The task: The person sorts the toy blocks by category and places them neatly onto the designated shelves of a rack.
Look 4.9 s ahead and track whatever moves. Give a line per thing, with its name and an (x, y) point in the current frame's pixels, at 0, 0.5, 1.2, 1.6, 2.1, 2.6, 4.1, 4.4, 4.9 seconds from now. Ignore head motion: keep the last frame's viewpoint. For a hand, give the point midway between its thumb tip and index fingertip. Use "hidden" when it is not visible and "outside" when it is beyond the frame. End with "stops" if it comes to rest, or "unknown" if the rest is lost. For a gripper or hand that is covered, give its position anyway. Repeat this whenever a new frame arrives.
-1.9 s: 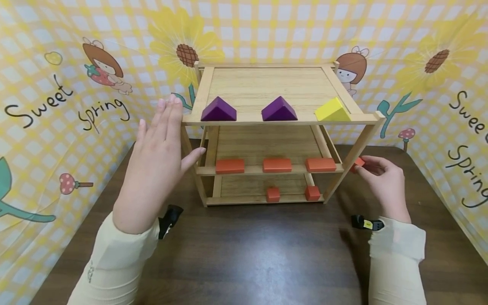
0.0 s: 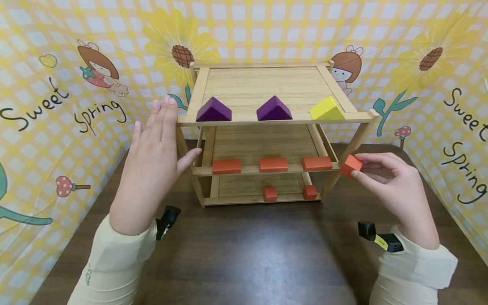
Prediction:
small orange cube block: (352, 166) (334, 169) (311, 172) (295, 178) (278, 185) (260, 196) (233, 195) (230, 196) (228, 196)
right hand: (344, 164) (327, 168) (305, 172) (291, 179) (273, 186) (255, 195) (229, 193) (225, 193) (224, 193)

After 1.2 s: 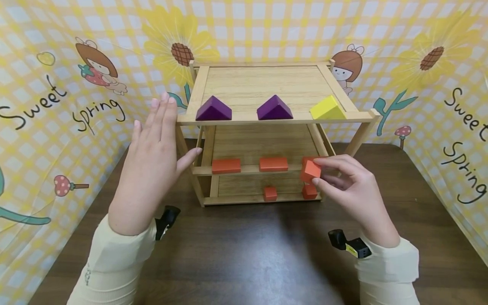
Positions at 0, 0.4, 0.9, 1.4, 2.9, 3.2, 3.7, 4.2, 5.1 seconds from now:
small orange cube block: (311, 172) (296, 178) (279, 185) (260, 196) (233, 195) (229, 196) stops
right hand: (305, 172) (291, 179) (273, 186) (255, 195) (228, 192) (225, 193) stops

